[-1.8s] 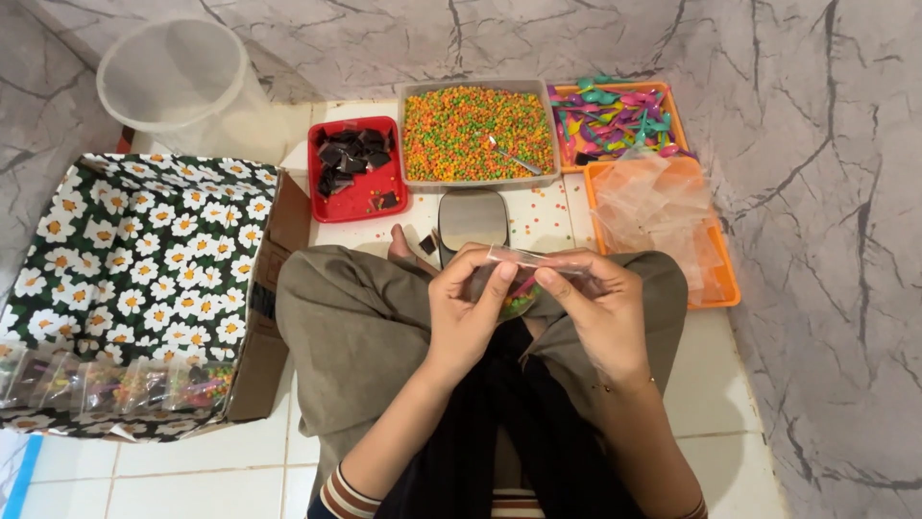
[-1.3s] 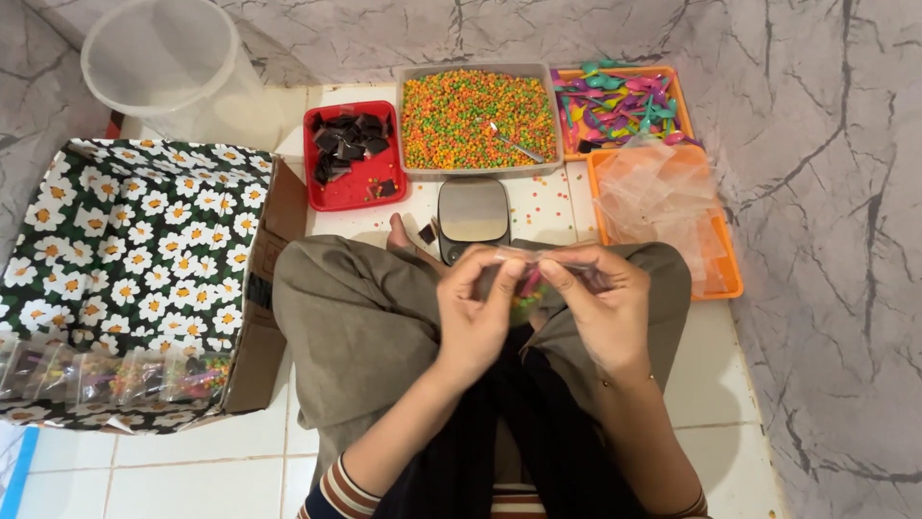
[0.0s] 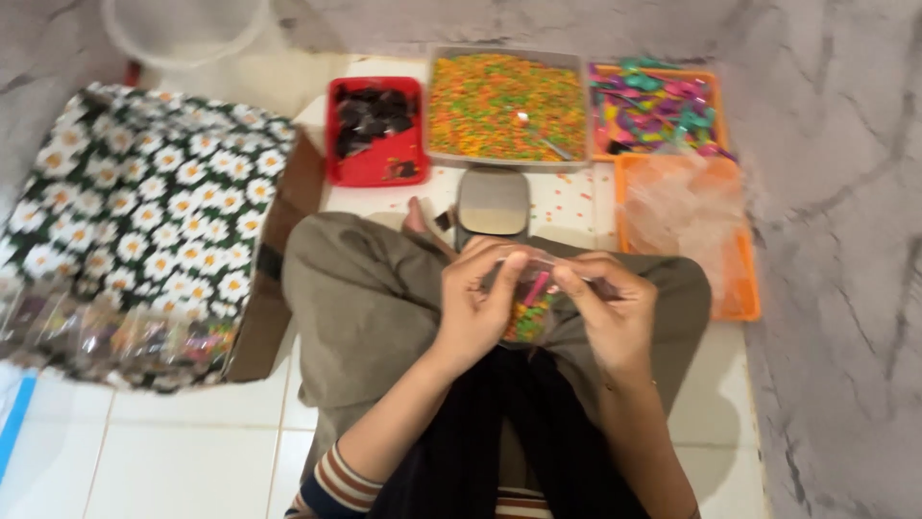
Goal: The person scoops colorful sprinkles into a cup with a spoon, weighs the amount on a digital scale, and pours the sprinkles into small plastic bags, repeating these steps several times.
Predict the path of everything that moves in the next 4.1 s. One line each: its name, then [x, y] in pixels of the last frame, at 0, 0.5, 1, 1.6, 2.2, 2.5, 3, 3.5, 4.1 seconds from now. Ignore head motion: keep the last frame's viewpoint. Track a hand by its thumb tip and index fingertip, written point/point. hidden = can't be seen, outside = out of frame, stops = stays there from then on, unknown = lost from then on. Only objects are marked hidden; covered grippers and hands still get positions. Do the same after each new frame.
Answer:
clear sprinkle bag with pink spoon: [532, 300] [425, 311] [149, 358] [173, 342] [199, 350] stops
left hand: [521, 253]/[541, 260] [386, 295]/[389, 286] [76, 367]/[97, 361] [121, 353]/[109, 341] [176, 338]/[174, 338] [175, 334]/[180, 334] [177, 335]/[177, 334] [174, 361]/[175, 360] [334, 225]/[328, 188]
right hand: [557, 274]/[560, 267] [459, 288]/[451, 264] [483, 286]/[477, 250] [506, 282]/[501, 258] [517, 272]/[512, 251] [518, 272]/[513, 251] [518, 270]/[513, 251] [523, 272]/[519, 254] [616, 230]/[617, 216]

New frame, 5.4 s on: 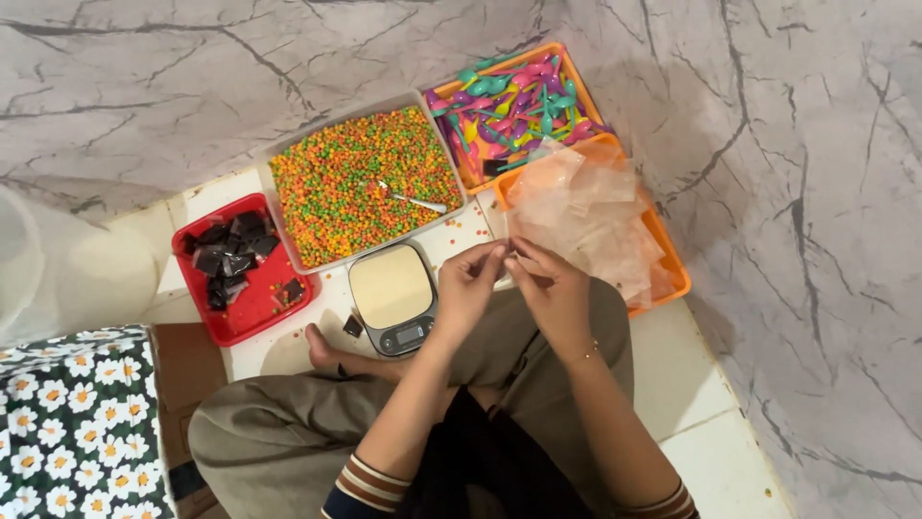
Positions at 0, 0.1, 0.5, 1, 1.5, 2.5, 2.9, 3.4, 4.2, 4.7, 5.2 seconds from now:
clear sprinkle bag with teal spoon: [504, 235] [502, 238] [497, 251] [510, 262] [505, 245] [463, 167] [454, 181] [409, 241] [294, 207] [315, 190] [332, 173]
metal spoon: [412, 199] [412, 199] [412, 199] [412, 199] [412, 199] [412, 199] [412, 199] [412, 199] [404, 158] [400, 139] [330, 128]
small teal plastic spoon: hidden hidden hidden hidden hidden [498, 114] [496, 160] [413, 239] [294, 217] [315, 199] [332, 183]
left hand: [501, 254]/[508, 244] [500, 257]/[504, 248] [521, 276]/[518, 269] [512, 278]/[512, 278] [511, 287]/[497, 206] [489, 189]/[460, 136] [481, 206]/[445, 152] [435, 252]/[404, 207] [331, 211]/[271, 182] [343, 202]/[301, 169] [360, 185]/[313, 152]
right hand: [506, 262]/[513, 238] [502, 267]/[514, 241] [518, 266]/[516, 262] [524, 269]/[534, 259] [518, 249]/[518, 236] [506, 111]/[508, 108] [523, 162]/[525, 153] [438, 217]/[434, 222] [421, 147]/[424, 155] [439, 115]/[435, 128] [349, 103]/[348, 114]

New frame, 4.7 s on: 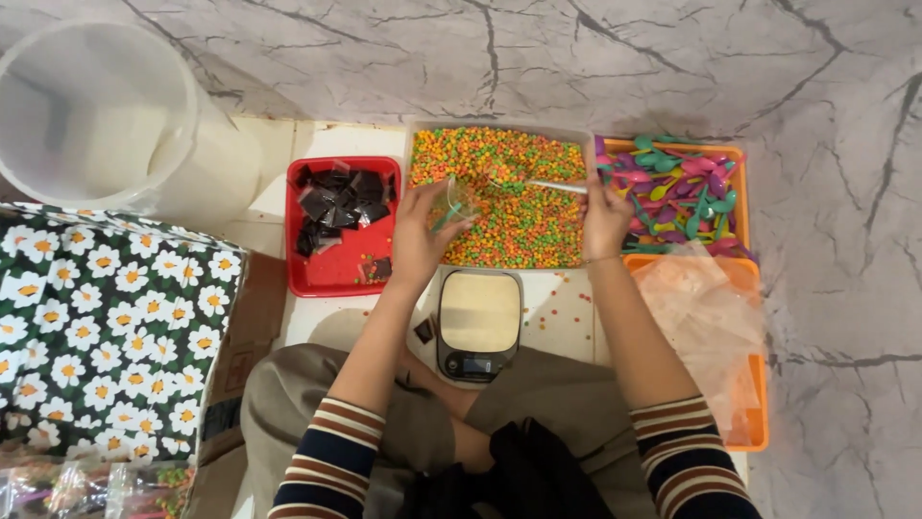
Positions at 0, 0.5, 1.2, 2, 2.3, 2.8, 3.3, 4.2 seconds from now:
clear sprinkle bag with teal spoon: [452, 208] [474, 195] [465, 200] [477, 191] [471, 195] [472, 199] [474, 199] [483, 199]
metal spoon: [545, 183] [524, 174] [548, 187] [559, 178] [532, 214] [564, 162] [550, 173] [542, 179]
small teal plastic spoon: [448, 216] [469, 205] [460, 211] [465, 203] [466, 199] hidden hidden hidden
left hand: [473, 230]/[450, 183] [495, 219]/[466, 168] [484, 224]/[456, 175] [495, 203]/[468, 166] [495, 213]/[461, 167] [493, 222]/[462, 171] [495, 212]/[467, 179] [500, 225]/[469, 179]
right hand: [594, 177]/[581, 186] [556, 157]/[546, 166] [594, 177]/[584, 185] [590, 162]/[581, 188] [556, 201]/[549, 212] [621, 140]/[606, 155] [588, 171]/[575, 180] [586, 164]/[571, 180]

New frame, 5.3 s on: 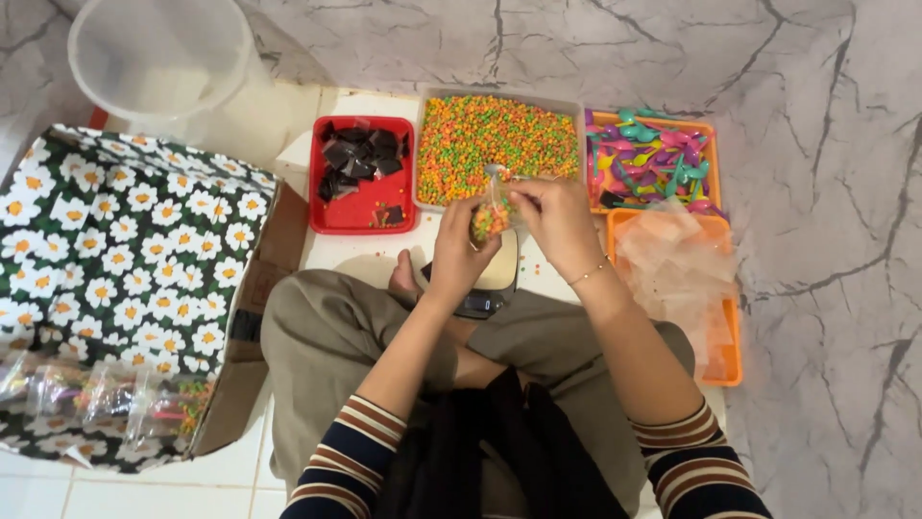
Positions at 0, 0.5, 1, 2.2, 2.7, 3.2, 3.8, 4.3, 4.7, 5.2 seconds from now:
clear sprinkle bag with teal spoon: [491, 212] [476, 261] [499, 248] [490, 244] [512, 211] [504, 156] [497, 153] [507, 162] [509, 158] [475, 165]
metal spoon: [510, 174] [510, 174] [510, 174] [510, 174] [510, 174] [539, 173] [580, 132] [545, 157] [551, 170] [536, 163]
left hand: [498, 234]/[485, 199] [484, 294]/[453, 226] [372, 293]/[336, 267] [368, 282]/[345, 262] [510, 260]/[496, 184] [506, 189]/[496, 150] [494, 184]/[488, 140] [503, 196]/[504, 152] [504, 191]/[501, 150] [490, 189]/[462, 149]
right hand: [512, 197]/[504, 194] [505, 265]/[507, 260] [531, 255]/[539, 247] [531, 257]/[537, 254] [523, 227]/[526, 222] [564, 181]/[565, 172] [620, 120]/[607, 129] [573, 141]/[562, 151] [590, 149]/[583, 160] [561, 158]/[554, 162]

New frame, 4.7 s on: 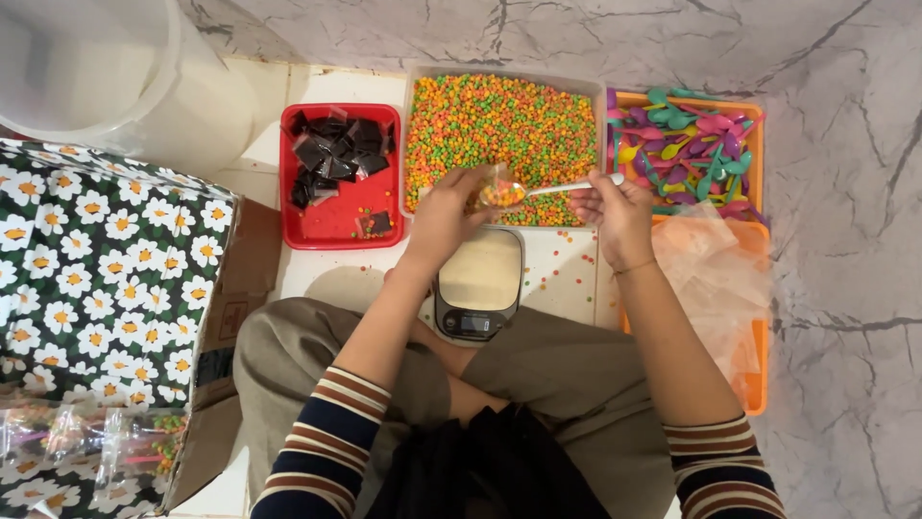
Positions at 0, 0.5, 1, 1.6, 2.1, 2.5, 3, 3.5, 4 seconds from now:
clear sprinkle bag with teal spoon: [497, 192] [456, 203] [475, 250] [477, 273] [479, 266] [479, 266] [487, 254] [382, 293] [239, 258]
metal spoon: [550, 189] [534, 177] [535, 199] stops
left hand: [494, 222]/[490, 173] [477, 222]/[442, 176] [495, 268]/[467, 215] [345, 337]/[313, 314] [337, 338]/[311, 319] [336, 336]/[312, 321] [343, 340]/[324, 326] [407, 316]/[386, 255] [275, 264]/[218, 229]
right hand: [596, 171]/[588, 182] [561, 179]/[554, 181] [486, 265]/[484, 259] [514, 282]/[529, 261] [580, 308]/[596, 292] [567, 310]/[576, 296] [518, 263]/[529, 258] [385, 318]/[393, 311] [351, 226]/[344, 205]

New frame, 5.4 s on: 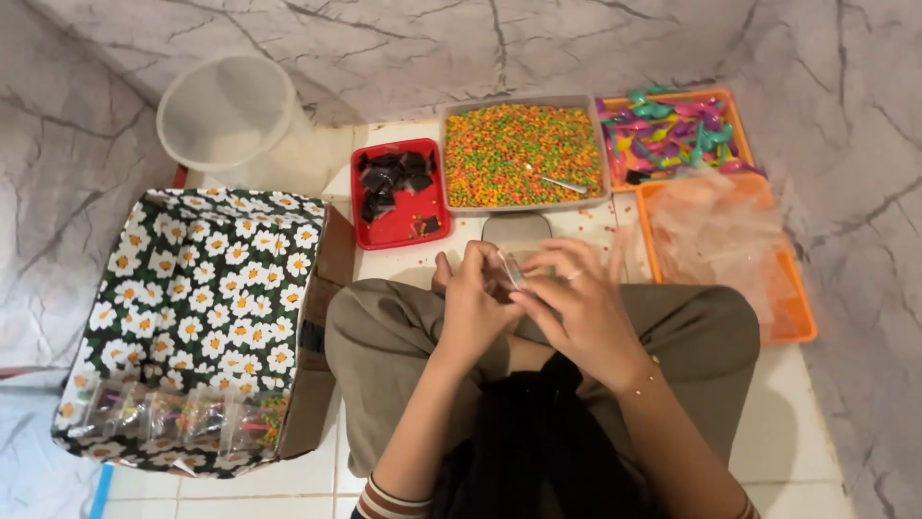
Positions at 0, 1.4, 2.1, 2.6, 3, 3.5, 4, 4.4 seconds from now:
clear sprinkle bag with teal spoon: [504, 274] [579, 365] [568, 370] [486, 396] [331, 390] [148, 364] [137, 375] [124, 369]
small dark chocolate packet: [500, 283] [568, 349] [556, 349] [515, 368] [312, 380] [121, 363] [114, 366] [94, 361]
left hand: [535, 298]/[501, 264] [578, 336]/[583, 334] [572, 342]/[574, 331] [502, 375]/[501, 367] [297, 381]/[299, 374] [101, 372]/[99, 376] [104, 375]/[99, 373] [81, 375]/[51, 364]
right hand: [513, 295]/[524, 293] [595, 341]/[596, 340] [596, 336]/[598, 328] [555, 349]/[560, 343] [520, 356]/[511, 298] [555, 344]/[548, 306] [549, 330]/[542, 299] [548, 328]/[543, 299]

